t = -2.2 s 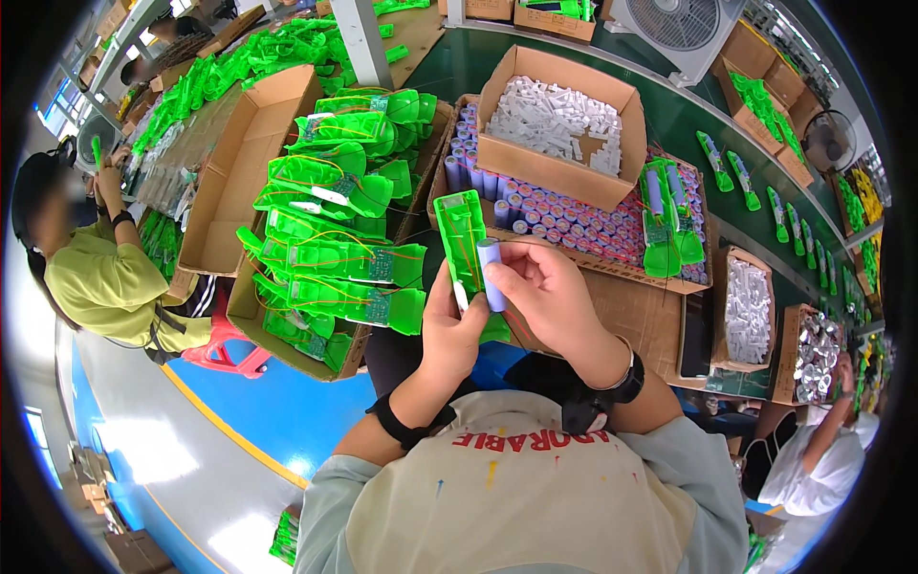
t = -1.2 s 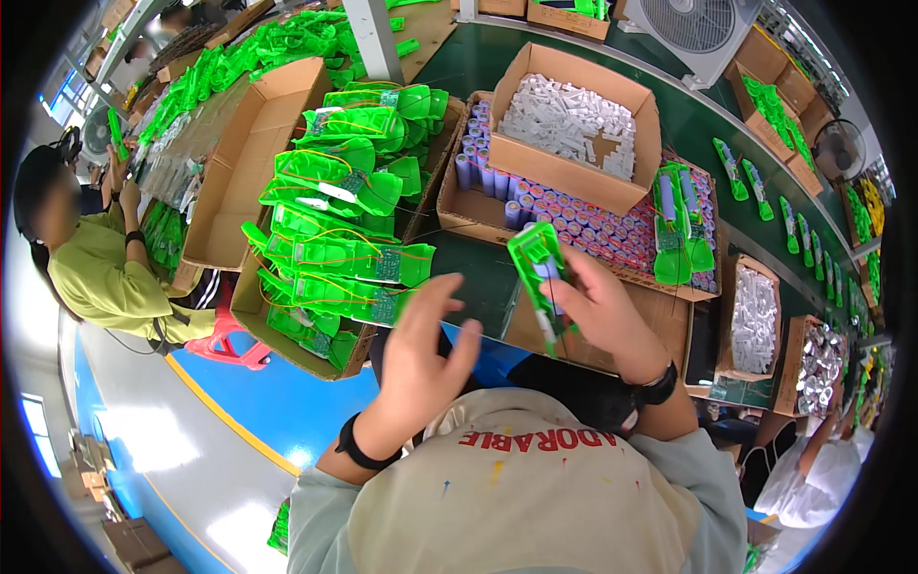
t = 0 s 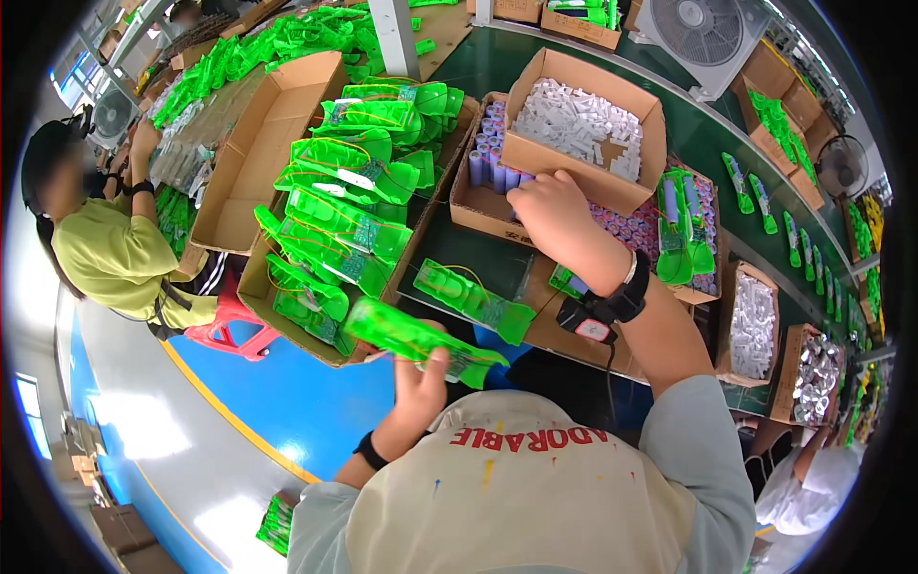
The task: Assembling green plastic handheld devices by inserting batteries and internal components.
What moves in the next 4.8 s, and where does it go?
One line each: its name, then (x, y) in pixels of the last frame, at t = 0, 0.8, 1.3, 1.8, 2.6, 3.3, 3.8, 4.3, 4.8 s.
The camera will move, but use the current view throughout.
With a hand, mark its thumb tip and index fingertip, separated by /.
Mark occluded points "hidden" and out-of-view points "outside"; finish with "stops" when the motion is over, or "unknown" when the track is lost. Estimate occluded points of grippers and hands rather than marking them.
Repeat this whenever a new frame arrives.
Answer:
green plastic casing with circuit board: (423, 342) (480, 286) (493, 263) (472, 246) (509, 266) (507, 283) (519, 285) (538, 280) (732, 208)
purple cylindrical battery: hidden (556, 276) (535, 276) (499, 323) (518, 265) (509, 275) (517, 269) (538, 272) (733, 187)
left hand: (443, 349)/(436, 327) (484, 306)/(485, 270) (501, 297)/(487, 255) (488, 278)/(480, 244) (520, 307)/(507, 261) (517, 322)/(509, 275) (524, 307)/(523, 277) (535, 308)/(536, 273) (460, 307)/(451, 306)
right hand: (525, 212)/(520, 207) (541, 265)/(528, 261) (507, 272)/(516, 274) (492, 314)/(505, 305) (508, 264)/(521, 251) (508, 273)/(503, 268) (515, 276)/(527, 274) (535, 283)/(546, 270) (733, 180)/(731, 195)

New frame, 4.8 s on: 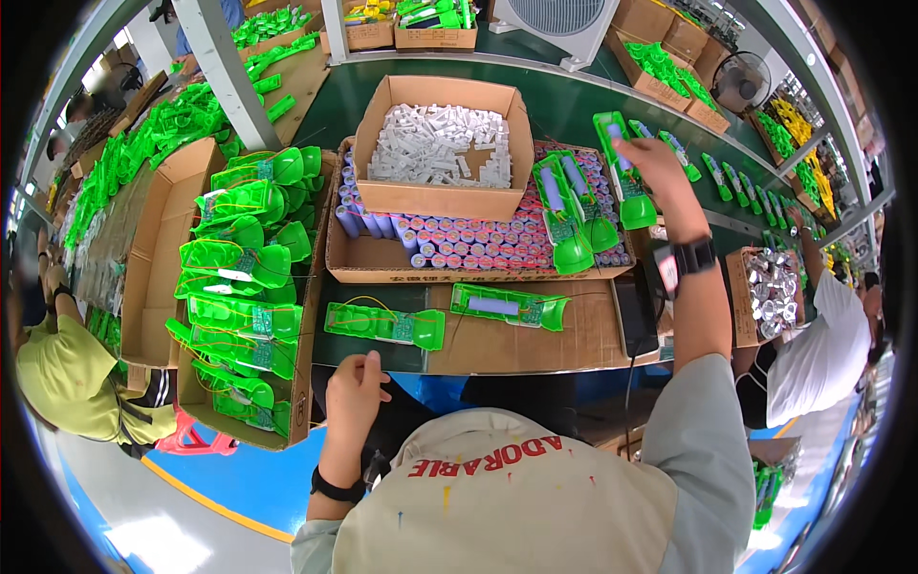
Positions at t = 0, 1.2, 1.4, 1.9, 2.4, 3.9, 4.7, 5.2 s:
green plastic casing with circuit board: (624, 169) (603, 186) stops
green plastic casing with circuit board: (384, 324) (394, 375) (434, 399) (411, 367) (401, 316) (398, 308) (409, 324) (413, 334)
purple cylindrical battery: (620, 148) (599, 166) stops
purple cylindrical battery: hidden hidden (417, 255) (527, 209) (484, 303) (430, 311) (409, 319) (405, 318)
left hand: (377, 360)/(370, 359) (356, 354)/(398, 352) (412, 373)/(448, 375) (391, 370)/(422, 350) (401, 342)/(402, 303) (416, 330)/(402, 293) (434, 357)/(409, 314) (415, 340)/(422, 320)
right hand: (616, 142)/(619, 157) (424, 280)/(421, 257) (430, 271)/(423, 254) (530, 226)/(520, 209) (433, 306)/(428, 309) (431, 322)/(431, 299) (409, 317)/(406, 295) (447, 303)/(446, 283)

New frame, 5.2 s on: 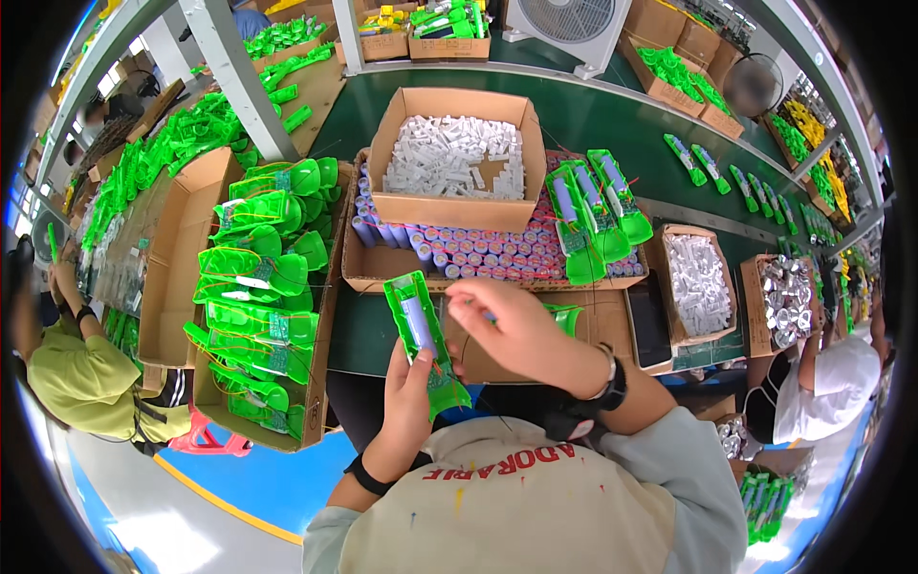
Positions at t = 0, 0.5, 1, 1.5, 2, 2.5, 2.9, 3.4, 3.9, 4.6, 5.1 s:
green plastic casing with circuit board: (425, 342) (411, 346) (407, 346) (416, 311) (429, 303) (422, 305) (367, 322) (422, 324) (454, 312) (466, 312) (456, 310)
purple cylindrical battery: (417, 326) (402, 331) (403, 334) (414, 300) (427, 290) (419, 290) (361, 313) (422, 311) (458, 297) (472, 297) (454, 291)
cardboard box of white plastic parts: (456, 158) (456, 158) (456, 158) (456, 158) (456, 158) (451, 160) (440, 188) stops
small white plastic insert: hidden hidden hidden (452, 168) (465, 200) (452, 231) (446, 229) (437, 227) (451, 223) (457, 234) (436, 230)
left hand: (427, 347)/(434, 327) (412, 354)/(416, 336) (411, 355)/(413, 338) (416, 324)/(420, 298) (428, 311)/(434, 290) (420, 312)/(425, 291) (369, 335)/(371, 311) (424, 346)/(425, 311) (458, 341)/(454, 291) (472, 340)/(466, 287) (450, 328)/(458, 291)
right hand: (457, 312)/(457, 292) (466, 153)/(465, 149) (463, 183)/(464, 177) (459, 171)/(457, 175) (472, 205)/(466, 201) (457, 242)/(456, 234) (455, 264)/(453, 254) (446, 236)/(437, 230) (482, 232)/(468, 221) (487, 251)/(482, 239) (479, 253)/(465, 233)

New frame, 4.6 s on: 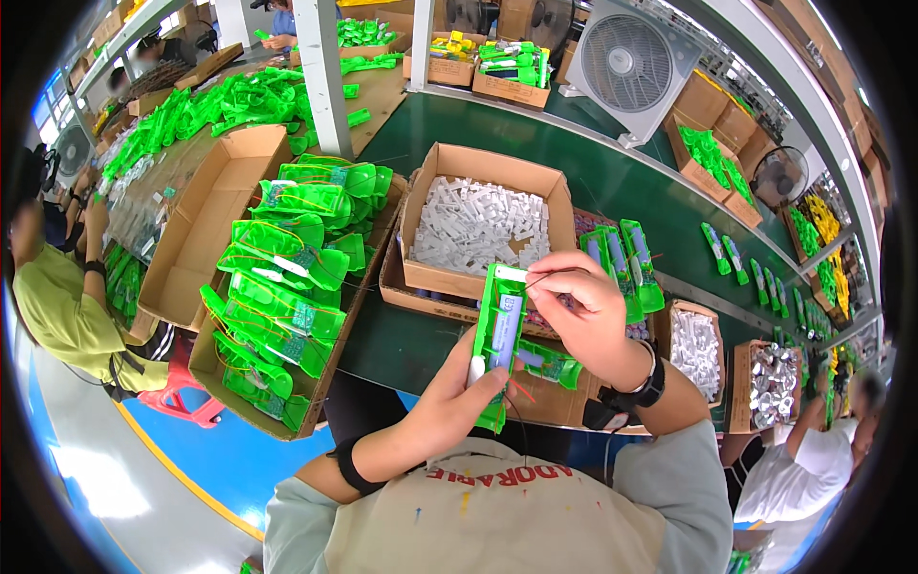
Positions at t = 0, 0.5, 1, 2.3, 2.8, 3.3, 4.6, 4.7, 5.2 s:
green plastic casing with circuit board: (542, 362) (542, 362) hidden (477, 371) (495, 379) (498, 378) (479, 396) (478, 377) (480, 372)
green plastic casing with circuit board: (496, 344) (486, 341) (496, 322) (670, 234) stops
purple cylindrical battery: (528, 357) (528, 357) hidden (458, 356) (480, 361) (490, 367) (486, 381) (483, 360) (485, 354)
purple cylindrical battery: (505, 331) (489, 322) (489, 293) (671, 229) stops
small white plastic insert: (512, 273) (497, 264) (461, 257) hidden hidden hidden hidden hidden hidden
small white plastic insert: hidden hidden hidden hidden hidden hidden (504, 251) (512, 264) (518, 280)
left hand: (503, 370)/(505, 322) (485, 355)/(494, 323) (484, 330)/(497, 308) (467, 395)/(479, 385) (480, 404)/(497, 394) (500, 431)/(524, 416) (480, 434)/(489, 402) (481, 421)/(486, 361) unknown
right hand: (534, 293)/(535, 282) (530, 294)/(523, 274) (542, 372)/(550, 382) (672, 235)/(683, 231) (523, 259)/(526, 255) (515, 262)/(519, 259) (519, 253)/(514, 257) (525, 271)/(515, 266) (536, 288)/(527, 278)

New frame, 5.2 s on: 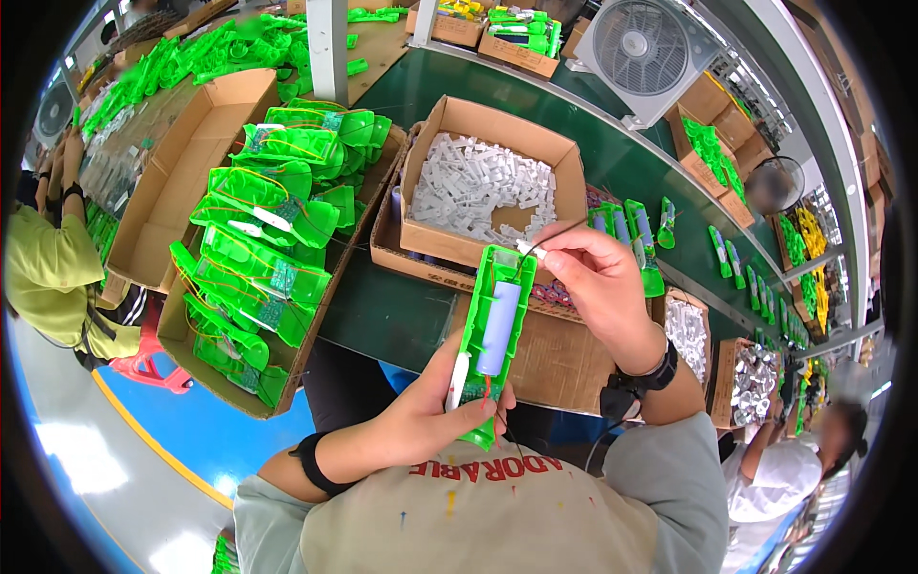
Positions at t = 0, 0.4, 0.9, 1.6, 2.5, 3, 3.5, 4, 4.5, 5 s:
green plastic casing with circuit board: (480, 348) (485, 344) (487, 346) (485, 342) (657, 182) (656, 213) stops
green plastic casing with circuit board: (643, 247) (643, 247) (643, 247) (643, 247) (643, 247) (643, 247) (647, 245) (553, 303) (442, 341) (439, 343)
purple cylindrical battery: (487, 328) (492, 324) (494, 327) (494, 323) (667, 164) (658, 208) stops
purple cylindrical battery: (643, 230) (643, 230) (643, 230) (643, 230) (643, 230) (643, 230) (643, 227) (544, 284) (430, 318) (441, 319)
small white plastic insert: (531, 250) (521, 257) (507, 263) (500, 261) (666, 129) hidden hidden hidden hidden hidden
right hand: (549, 261)/(541, 249) (544, 268)/(536, 256) (533, 282)/(531, 268) (532, 286)/(521, 276) (661, 235)/(662, 243) (640, 229)/(641, 243) (633, 240)/(648, 223) (540, 331)/(549, 258) (506, 209)/(493, 202) (503, 210)/(497, 209)

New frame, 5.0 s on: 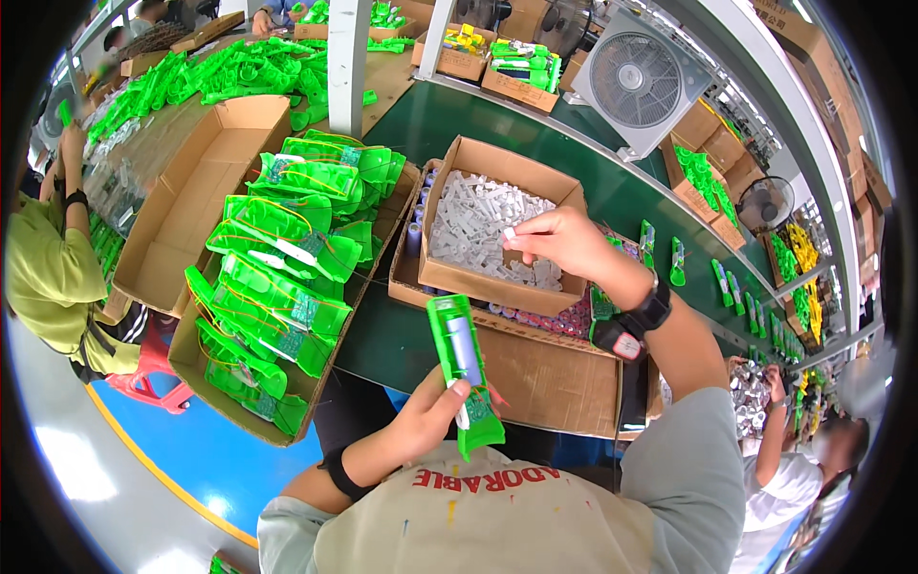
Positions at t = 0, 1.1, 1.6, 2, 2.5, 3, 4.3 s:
green plastic casing with circuit board: (465, 373) hidden (464, 379) (442, 364) (454, 336) (447, 335) (466, 353)
purple cylindrical battery: (463, 350) hidden (465, 357) (434, 347) (438, 309) (435, 321) (462, 328)
small white plastic insert: hidden hidden (527, 239) (511, 263) (513, 254) (487, 328) (532, 290)
right hand: (514, 247)/(508, 246) (519, 273)/(522, 261) (523, 249)/(522, 238) (510, 270)/(505, 262) (518, 269)/(515, 256) (502, 344)/(500, 331) (550, 299)/(544, 289)

